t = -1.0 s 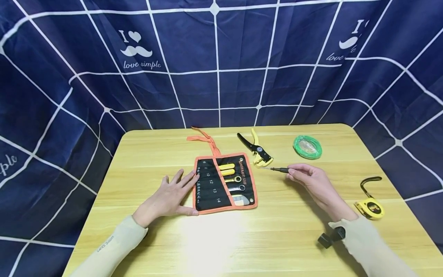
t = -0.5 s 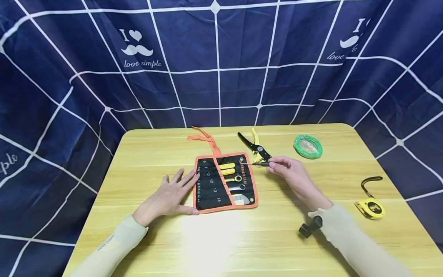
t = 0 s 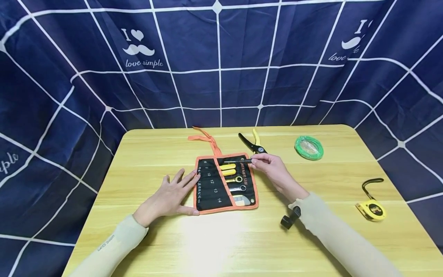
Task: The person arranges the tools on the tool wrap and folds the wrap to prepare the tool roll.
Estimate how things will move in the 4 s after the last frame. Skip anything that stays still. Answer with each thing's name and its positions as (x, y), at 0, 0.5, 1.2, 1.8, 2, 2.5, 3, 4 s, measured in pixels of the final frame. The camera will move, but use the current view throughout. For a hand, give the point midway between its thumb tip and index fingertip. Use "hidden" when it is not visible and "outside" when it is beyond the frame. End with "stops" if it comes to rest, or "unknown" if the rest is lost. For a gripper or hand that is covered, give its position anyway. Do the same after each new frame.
small black screwdriver: (245, 161) (233, 159) (228, 159) (224, 160) (221, 160) (220, 159) (229, 165) (229, 165)
right hand: (259, 160) (249, 157) (242, 159) (236, 160) (233, 161) (231, 160) (242, 168) (257, 204)

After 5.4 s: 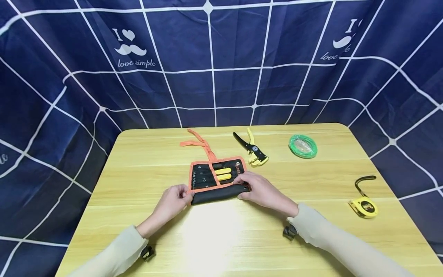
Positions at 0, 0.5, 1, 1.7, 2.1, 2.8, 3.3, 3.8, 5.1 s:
left hand: (198, 197) (201, 195) (201, 188) (205, 180) (204, 178) (208, 182) (208, 182) (203, 185) unknown
right hand: (242, 192) (242, 188) (248, 184) (251, 179) (245, 181) (243, 174) stops

